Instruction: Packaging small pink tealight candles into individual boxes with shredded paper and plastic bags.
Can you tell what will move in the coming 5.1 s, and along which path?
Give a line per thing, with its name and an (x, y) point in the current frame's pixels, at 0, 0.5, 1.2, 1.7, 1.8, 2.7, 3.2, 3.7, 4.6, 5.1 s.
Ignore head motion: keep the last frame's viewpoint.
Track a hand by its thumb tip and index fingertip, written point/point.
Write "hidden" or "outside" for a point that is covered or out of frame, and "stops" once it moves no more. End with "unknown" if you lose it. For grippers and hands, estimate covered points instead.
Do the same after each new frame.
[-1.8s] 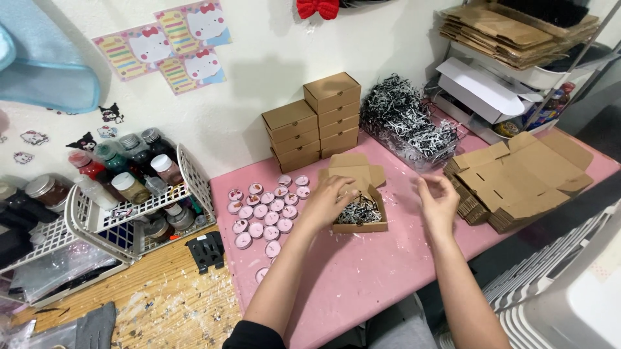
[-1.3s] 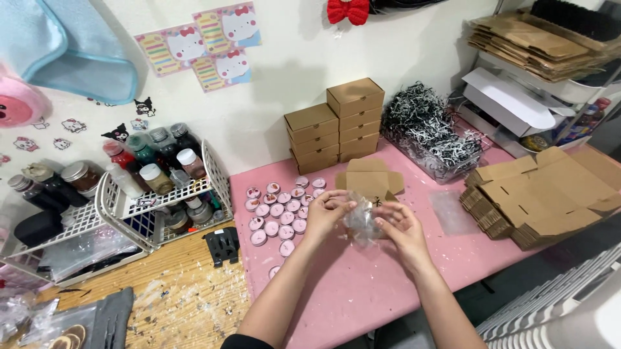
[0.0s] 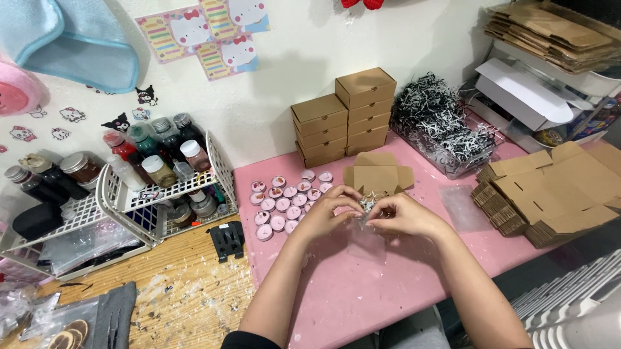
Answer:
clear plastic bag: (368, 236) (370, 237) (345, 224) (349, 255) (350, 255) (353, 250) (357, 248) (365, 220) (381, 196) (377, 198)
pink tealight candle: (326, 188) (326, 188) (326, 188) (325, 188) (324, 189) (354, 211) (356, 228) (366, 216) (381, 198) (379, 199)
left hand: (357, 218)/(361, 212) (354, 218)/(357, 216) (338, 205)/(335, 211) (344, 239)/(346, 238) (344, 235)/(345, 234) (348, 233)/(352, 230) (351, 228)/(355, 226) (350, 200)/(348, 197) (357, 196)/(354, 192) (361, 203)/(358, 189)
right hand: (372, 225)/(370, 224) (368, 221)/(360, 205) (381, 238)/(367, 223) (325, 198)/(326, 174) (324, 196)/(330, 176) (365, 218)/(349, 201) (367, 221)/(350, 213) (372, 212)/(365, 206) (402, 188)/(402, 184) (391, 194)/(390, 184)

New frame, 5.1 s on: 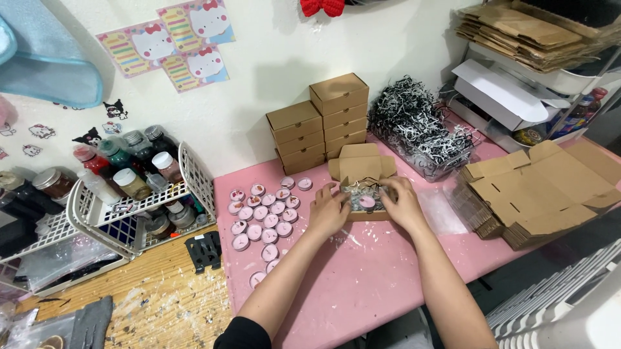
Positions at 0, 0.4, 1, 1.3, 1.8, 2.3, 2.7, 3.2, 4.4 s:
brown cardboard box: (365, 190) (366, 194) (367, 197) (368, 200) (358, 198) stops
left hand: (349, 206)/(346, 192) (362, 231)/(334, 183) (366, 228)/(329, 181) (364, 226)/(334, 184) (355, 217)/(327, 187) (356, 218)/(325, 186) (358, 218)/(326, 184) (344, 201)/(332, 186) (336, 204)/(329, 193)
right hand: (379, 196)/(378, 186) (388, 190)/(383, 187) (391, 187)/(396, 176) (387, 189)/(387, 187) (374, 202)/(380, 179) (358, 218)/(384, 184) (365, 204)/(373, 182) (362, 206)/(371, 186) (372, 201)/(382, 182)

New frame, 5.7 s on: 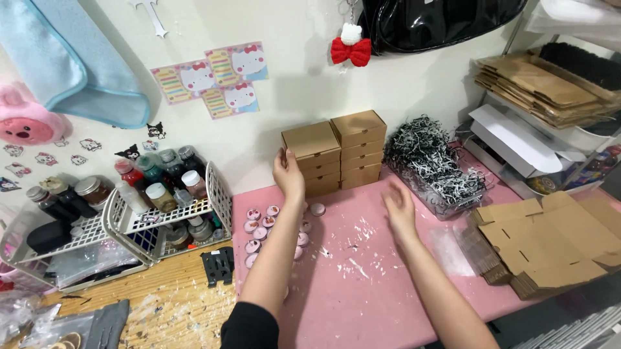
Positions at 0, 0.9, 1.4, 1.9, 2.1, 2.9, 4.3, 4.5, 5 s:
brown cardboard box: hidden hidden (564, 239) (565, 241) (562, 240) (449, 205) (374, 246) (374, 240) (369, 225)
left hand: (288, 151)/(283, 147) (318, 156)/(286, 141) (419, 220)/(423, 203) (491, 266)/(490, 246) (482, 255)/(485, 235) (413, 201)/(401, 180) (343, 297)/(341, 217) (343, 302)/(343, 217) (362, 253)/(340, 226)
right hand: (384, 193)/(390, 180) (360, 150)/(380, 127) (472, 213)/(486, 205) (490, 234)/(499, 234) (494, 239)/(497, 237) (454, 240)/(451, 232) (405, 256)/(404, 226) (400, 254)/(402, 227) (386, 254)/(400, 229)

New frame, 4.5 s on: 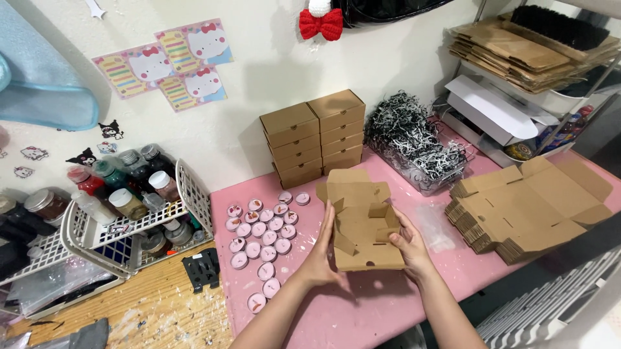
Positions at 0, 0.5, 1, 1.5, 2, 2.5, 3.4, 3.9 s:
brown cardboard box: (363, 225) (357, 210) (356, 218) (359, 223) (361, 217) stops
handful of black and white shredded paper: hidden hidden hidden hidden hidden (434, 156) (408, 145) (354, 165)
left hand: (339, 291)/(329, 205) (352, 239)/(327, 214) (344, 251)/(328, 219) (345, 237)/(324, 218) (403, 191)/(395, 173) (428, 169)/(427, 148) (404, 143)/(405, 139) (351, 159)/(357, 153)
right hand: (389, 235)/(388, 208) (376, 237)/(386, 209) (380, 248)/(383, 208) (377, 238)/(390, 209) (426, 166)/(442, 150) (434, 158)/(434, 144) (417, 166)/(416, 143) (457, 166)/(444, 142)

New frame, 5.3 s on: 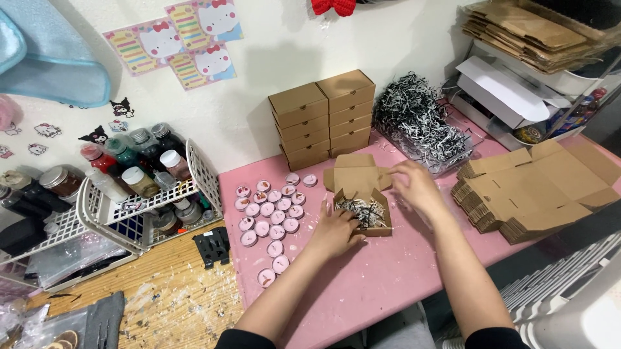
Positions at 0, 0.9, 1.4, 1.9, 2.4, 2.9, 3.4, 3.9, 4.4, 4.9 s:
brown cardboard box: (361, 201) (366, 200) (359, 190) (359, 190) (359, 190) (359, 190) (358, 197) (381, 183) stops
handful of black and white shredded paper: (363, 212) (373, 212) (359, 213) (359, 213) (359, 213) (359, 213) (364, 212) (373, 196) (381, 197) (381, 197)
clear plastic bag: hidden (436, 189) (365, 204) (355, 206) (358, 205) (349, 222) (338, 218) (336, 217) (338, 224) (341, 226)
left hand: (361, 242)/(354, 226) (366, 230)/(364, 211) (368, 231)/(373, 212) (339, 204)/(333, 196) (367, 245)/(342, 187) (345, 214)/(344, 215) (337, 207)/(339, 207) (334, 205)/(334, 206) (337, 207)/(336, 211) (339, 212)/(340, 213)
right hand: (391, 182)/(387, 177) (431, 197)/(435, 194) (369, 209)/(376, 187) (369, 220)/(373, 191) (371, 214)/(379, 195) (360, 225)/(364, 198) (358, 229)/(360, 220) (363, 205)/(366, 198) (349, 204)/(349, 189) (350, 207)/(353, 201)

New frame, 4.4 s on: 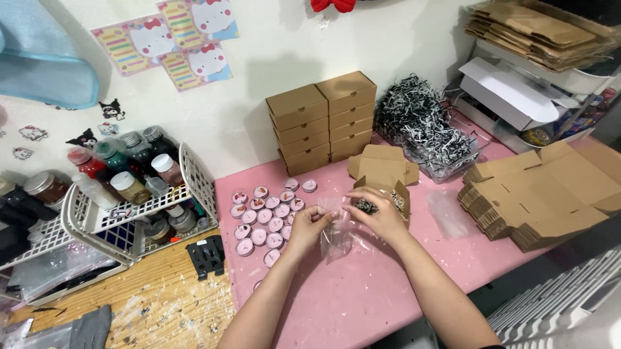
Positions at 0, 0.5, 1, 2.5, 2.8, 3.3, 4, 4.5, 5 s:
clear plastic bag: (336, 231) (339, 234) (347, 240) (350, 251) (351, 252) (343, 252) (348, 236) (351, 201) (379, 190)
pink tealight candle: (309, 185) (309, 185) (309, 185) (332, 194) (340, 211) (342, 215) (341, 231) (356, 206) (382, 191)
left hand: (335, 214)/(334, 217) (337, 219)/(339, 220) (340, 227)/(339, 216) (337, 232)/(337, 226) (339, 235)/(342, 229) (339, 231)/(341, 224) (332, 217)/(335, 211) (323, 206)/(318, 196) (355, 181)/(352, 174)
right hand: (347, 210)/(347, 195) (348, 213)/(351, 207) (347, 222)/(348, 222) (341, 202)/(331, 186) (352, 217)/(332, 206) (355, 217)/(341, 204) (349, 211)/(339, 197) (376, 192)/(374, 182) (405, 182)/(404, 177)

